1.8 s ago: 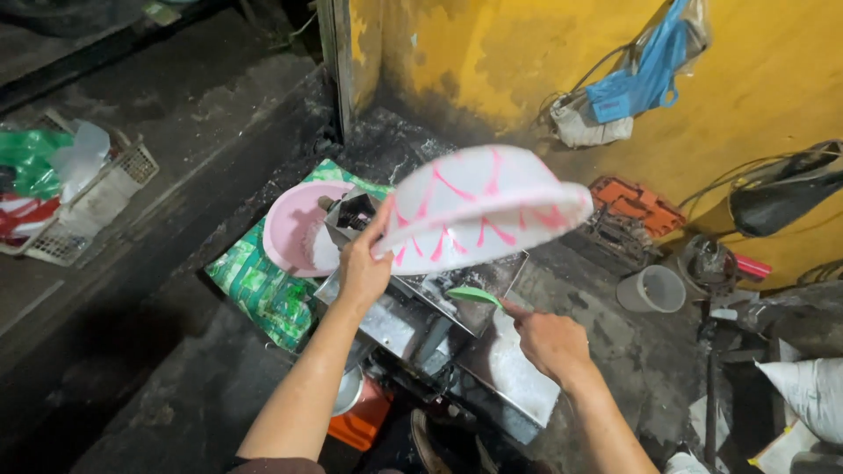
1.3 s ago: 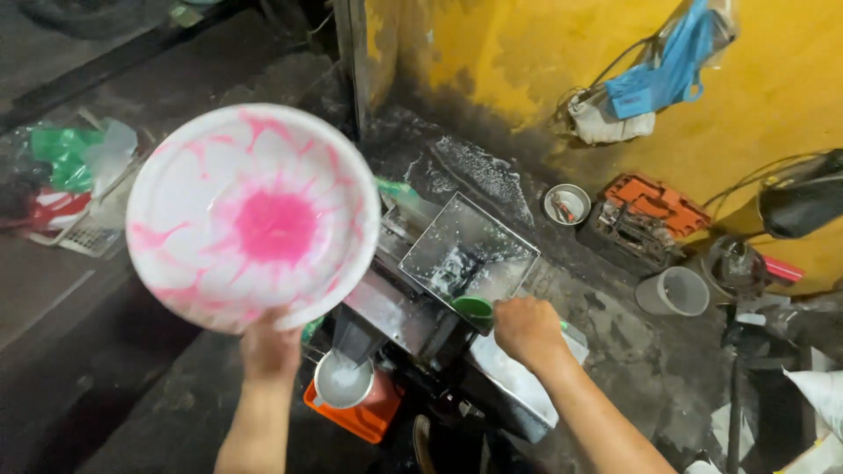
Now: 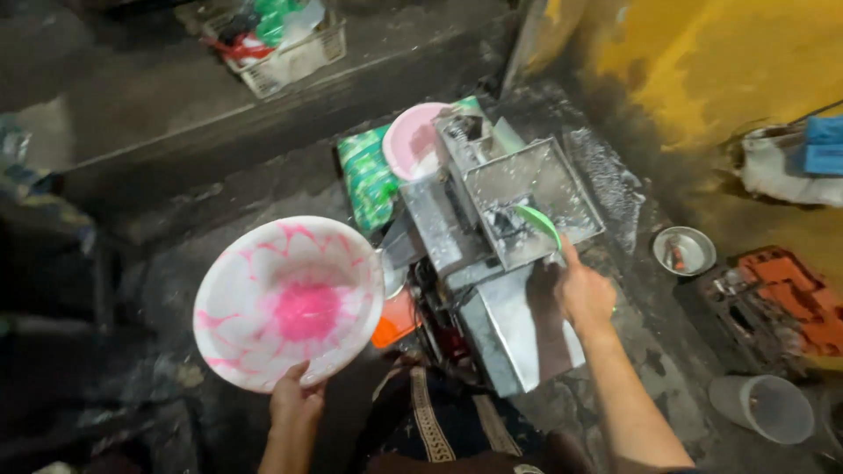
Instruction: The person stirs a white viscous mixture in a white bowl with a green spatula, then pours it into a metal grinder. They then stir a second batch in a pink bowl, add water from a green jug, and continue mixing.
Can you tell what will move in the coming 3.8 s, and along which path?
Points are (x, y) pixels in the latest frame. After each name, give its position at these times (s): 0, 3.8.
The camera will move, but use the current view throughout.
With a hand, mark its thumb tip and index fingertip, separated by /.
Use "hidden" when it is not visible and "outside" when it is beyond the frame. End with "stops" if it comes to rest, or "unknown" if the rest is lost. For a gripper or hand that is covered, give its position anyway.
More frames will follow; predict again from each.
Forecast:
white bowl with pink flower pattern: (290, 304) (271, 2)
green plastic ladle: (541, 224) (363, 145)
left hand: (306, 361)/(296, 360) (245, 24)/(248, 26)
right hand: (565, 267)/(564, 232) (360, 150)/(362, 167)

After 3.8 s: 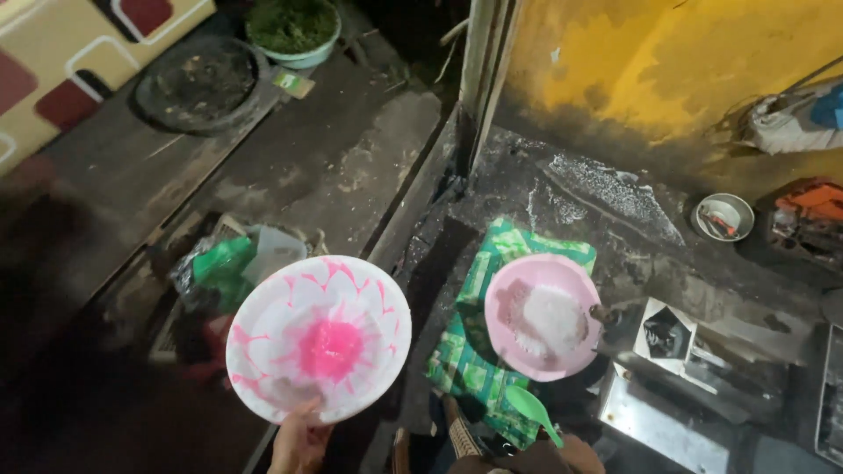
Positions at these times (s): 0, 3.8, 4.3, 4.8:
white bowl with pink flower pattern: (320, 340) hidden hidden (494, 236)
green plastic ladle: (533, 411) (579, 351) stops
right hand: (551, 429)/(557, 440) (597, 362)/(581, 352) (571, 350)/(566, 350) (574, 345)/(561, 352)

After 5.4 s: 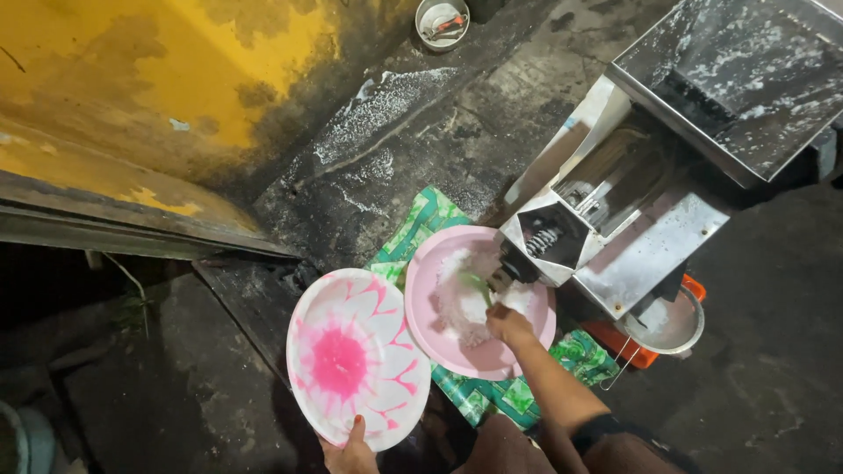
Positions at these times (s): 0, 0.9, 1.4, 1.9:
white bowl with pink flower pattern: (356, 358) (359, 362) (359, 359) (377, 334)
green plastic ladle: (479, 288) (481, 297) (477, 294) (578, 328)
left hand: (363, 420)/(321, 417) (368, 423)/(331, 423) (372, 418)/(330, 418) (383, 393)/(341, 389)
right hand: (489, 310)/(494, 315) (504, 342)/(499, 335) (495, 325)/(501, 326) (559, 338)/(559, 338)

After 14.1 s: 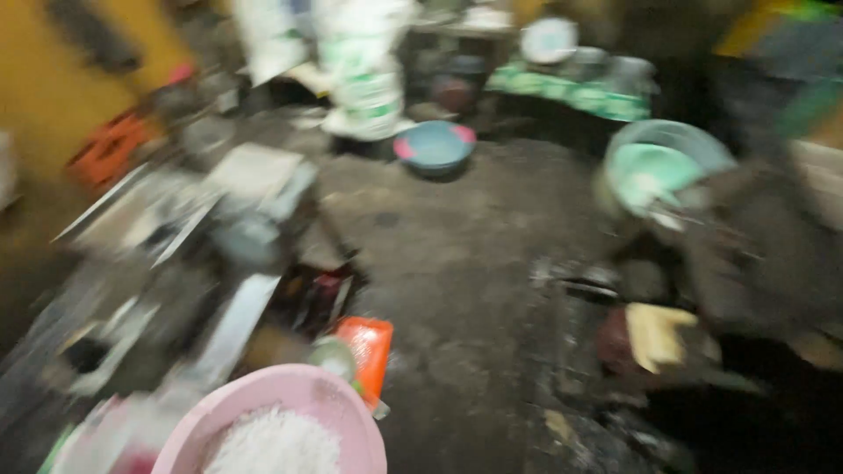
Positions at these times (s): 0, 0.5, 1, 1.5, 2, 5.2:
pink plastic bowl: hidden hidden outside outside outside (531, 212)

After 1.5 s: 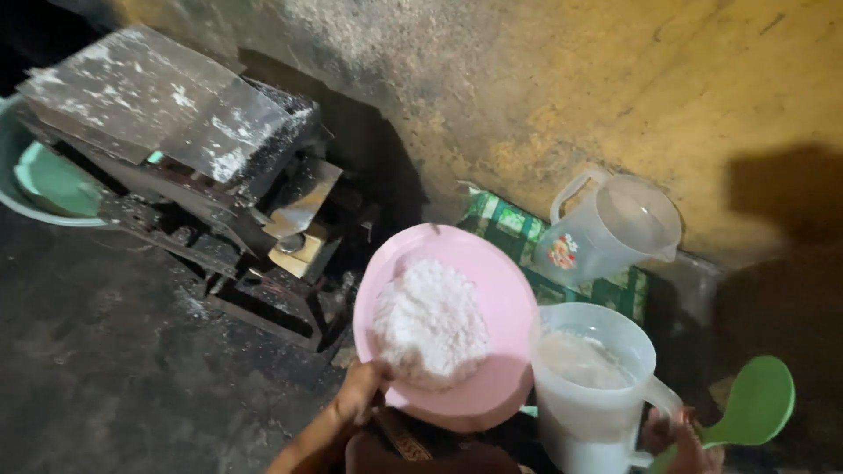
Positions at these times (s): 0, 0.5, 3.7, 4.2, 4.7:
green plastic ladle: (747, 409) (713, 384) hidden outside outside
pink plastic bowl: (447, 327) (506, 326) outside outside outside
translucent plastic jug: (591, 388) (611, 426) hidden hidden hidden
left hand: (388, 373)/(390, 376) (449, 318)/(440, 294) outside outside outside

